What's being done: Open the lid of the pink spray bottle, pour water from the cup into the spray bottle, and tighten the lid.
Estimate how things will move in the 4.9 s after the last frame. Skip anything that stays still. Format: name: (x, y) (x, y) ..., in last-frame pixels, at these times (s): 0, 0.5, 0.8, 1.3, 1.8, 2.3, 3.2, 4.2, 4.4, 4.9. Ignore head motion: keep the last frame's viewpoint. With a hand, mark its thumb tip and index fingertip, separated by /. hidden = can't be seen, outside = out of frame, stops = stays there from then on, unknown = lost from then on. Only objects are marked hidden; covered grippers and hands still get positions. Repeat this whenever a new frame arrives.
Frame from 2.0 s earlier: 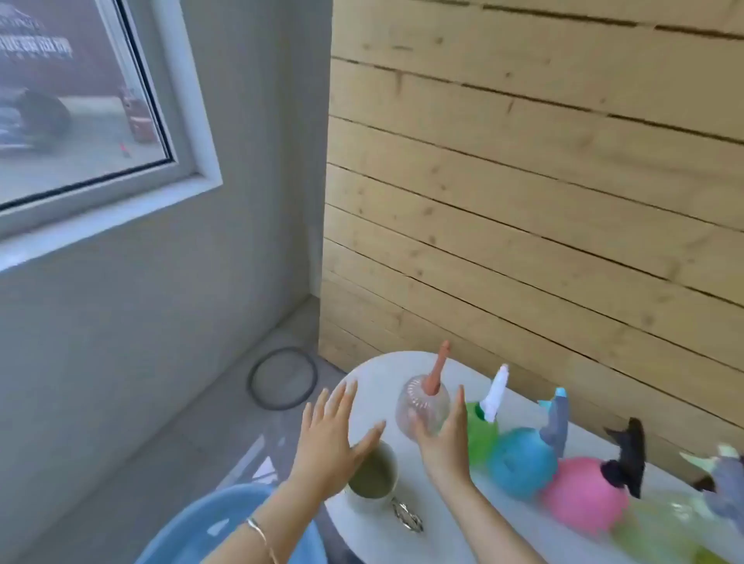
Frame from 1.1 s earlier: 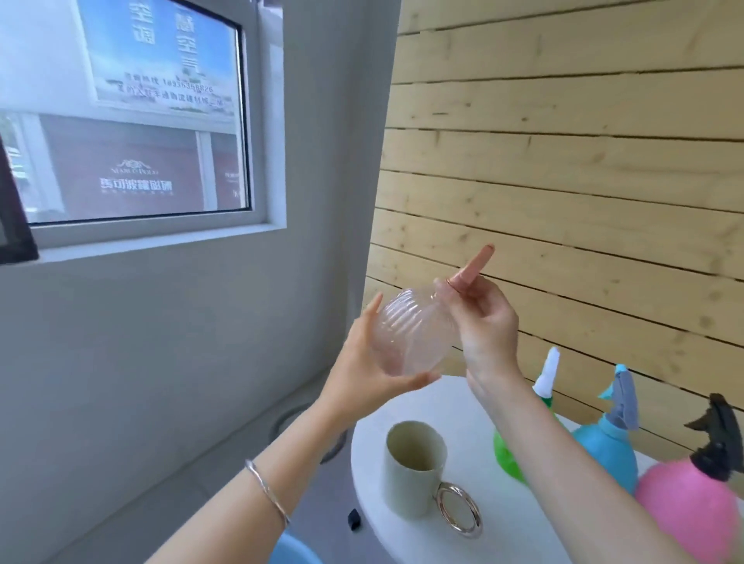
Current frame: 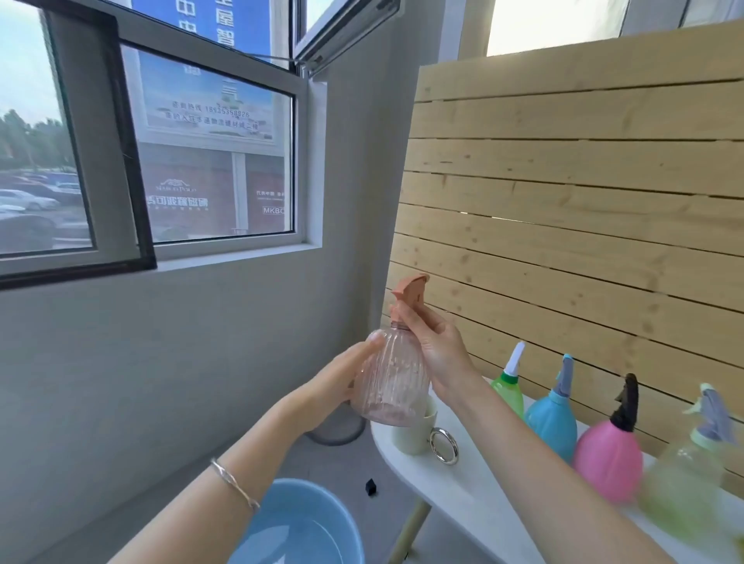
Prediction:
translucent pink ribbed bottle: (391, 376) (394, 370) (398, 374) (408, 409) (420, 431) (417, 450) (278, 472) outside outside outside
salmon spray head with tube: (408, 295) (414, 300) (440, 287) (505, 262) (503, 457) (502, 475) (504, 481) hidden hidden hidden
cream mug with metal ring handle: (414, 431) (414, 431) (414, 431) (414, 431) (414, 431) (414, 431) (393, 422) (302, 556) (297, 562) outside
left hand: (387, 330)/(403, 342) (380, 325)/(419, 360) (391, 329)/(429, 363) (421, 390)/(416, 383) (433, 411)/(421, 406) (428, 429)/(418, 422) (293, 456)/(294, 446) (241, 555)/(232, 540) (238, 557)/(231, 540) (230, 560)/(221, 547)
right hand: (398, 304)/(390, 304) (412, 299)/(395, 305) (434, 289)/(422, 289) (487, 280)/(484, 275) (501, 477)/(507, 482) (497, 486)/(497, 482) (418, 427)/(413, 444) (302, 524)/(314, 542) (295, 531)/(305, 548) (277, 541)/(289, 554)

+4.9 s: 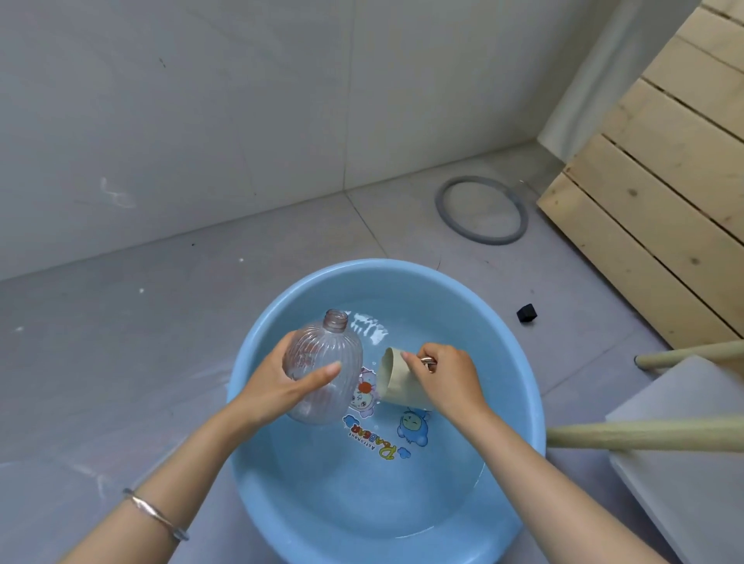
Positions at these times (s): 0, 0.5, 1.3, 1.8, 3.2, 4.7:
translucent pink ribbed bottle: (322, 371) (320, 375) (341, 389) (343, 391) (344, 397) (349, 401)
cream mug with metal ring handle: (407, 379) (412, 371) (417, 370) (421, 369) (424, 363) (419, 351)
left hand: (341, 371)/(325, 332) (341, 390)/(326, 338) (366, 431)/(350, 353) (368, 431)/(350, 355) (369, 436)/(351, 361) (373, 436)/(354, 367)
right hand: (404, 348)/(419, 372) (455, 349)/(479, 385) (469, 335)/(504, 368) (462, 331)/(502, 365) (447, 326)/(493, 354) (435, 330)/(481, 352)

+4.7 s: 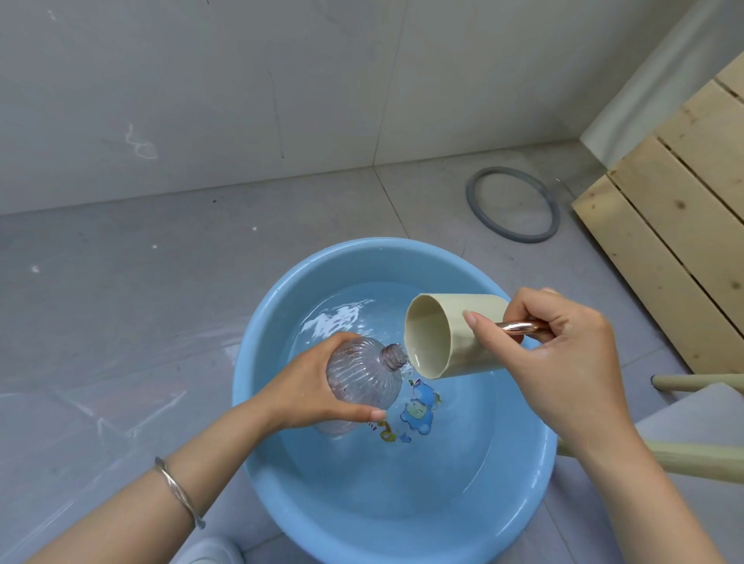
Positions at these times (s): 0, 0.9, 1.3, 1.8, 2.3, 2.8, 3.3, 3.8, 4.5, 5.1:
cream mug with metal ring handle: (458, 335) (457, 319) (451, 318) (445, 357) (441, 387) (436, 391) (444, 387) (467, 379) (452, 353) (452, 347)
right hand: (468, 317)/(515, 347) (457, 322)/(503, 352) (451, 328)/(489, 363) (479, 329)/(516, 366) (446, 368)/(476, 386) (426, 377)/(450, 392) (436, 379)/(466, 400) (500, 361)/(536, 396) (495, 326)/(525, 365) (484, 318)/(527, 356)

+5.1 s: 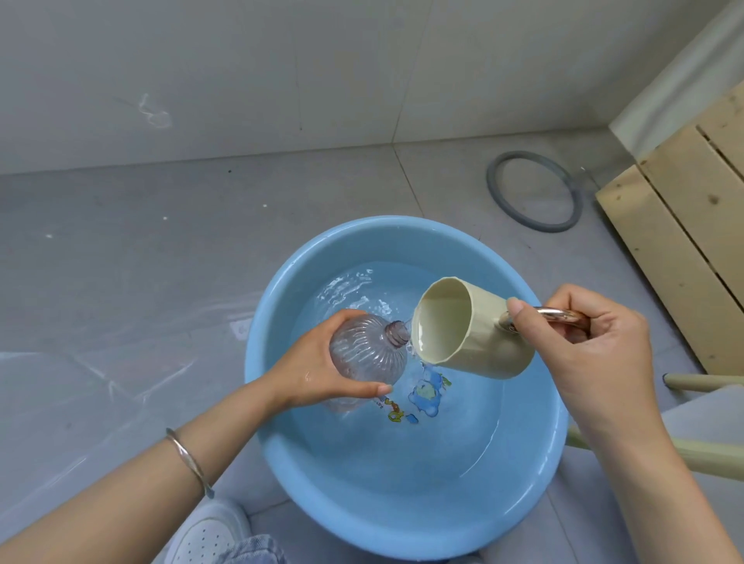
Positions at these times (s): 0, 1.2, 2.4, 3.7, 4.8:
cream mug with metal ring handle: (472, 328) (466, 320) (468, 324) (473, 350) (469, 333)
right hand: (508, 300)/(550, 341) (485, 308)/(531, 339) (510, 306)/(540, 347) (536, 337)/(561, 371) (512, 318)/(544, 352)

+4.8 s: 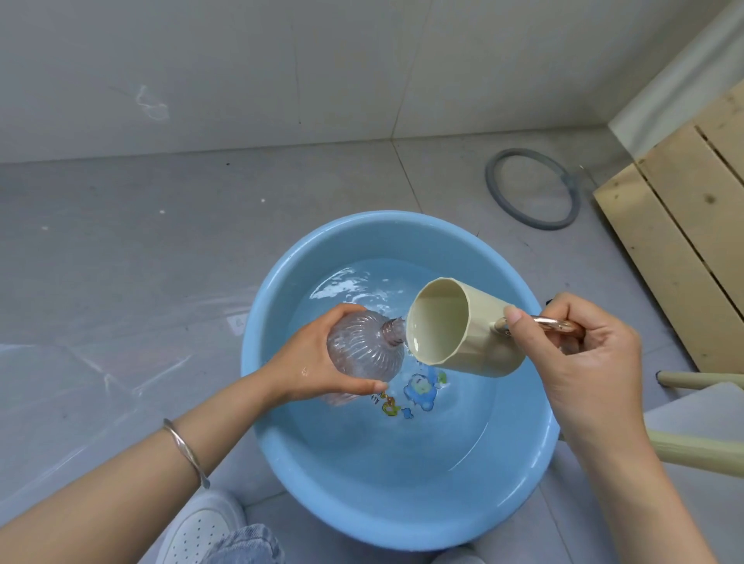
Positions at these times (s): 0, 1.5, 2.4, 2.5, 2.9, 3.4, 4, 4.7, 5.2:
cream mug with metal ring handle: (465, 327) (454, 310) (469, 344) (467, 358) (460, 371) (467, 365) (466, 331) (463, 319) (467, 314)
right hand: (508, 313)/(539, 347) (470, 316)/(514, 346) (491, 330)/(519, 359) (481, 344)/(510, 370) (465, 357)/(493, 379) (503, 346)/(529, 376) (519, 314)/(550, 356) (508, 307)/(546, 347) (505, 304)/(547, 345)

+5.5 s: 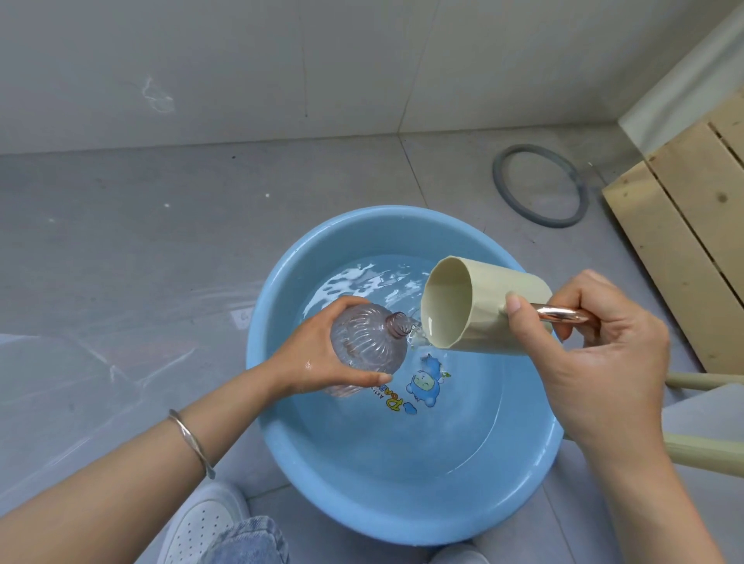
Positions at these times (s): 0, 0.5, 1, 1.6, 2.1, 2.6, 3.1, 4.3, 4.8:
translucent pink ribbed bottle: (367, 343) (367, 341) (365, 338) (370, 321) (604, 208) hidden hidden hidden hidden
cream mug with metal ring handle: (482, 306) (482, 314) (503, 330) (504, 350) outside outside outside stops
left hand: (390, 380)/(376, 311) (390, 377)/(376, 310) (389, 372)/(374, 305) (398, 355)/(379, 287) unknown
right hand: (512, 299)/(555, 341) (535, 293)/(566, 340) (493, 338)/(521, 367) (531, 336)/(557, 376) unknown

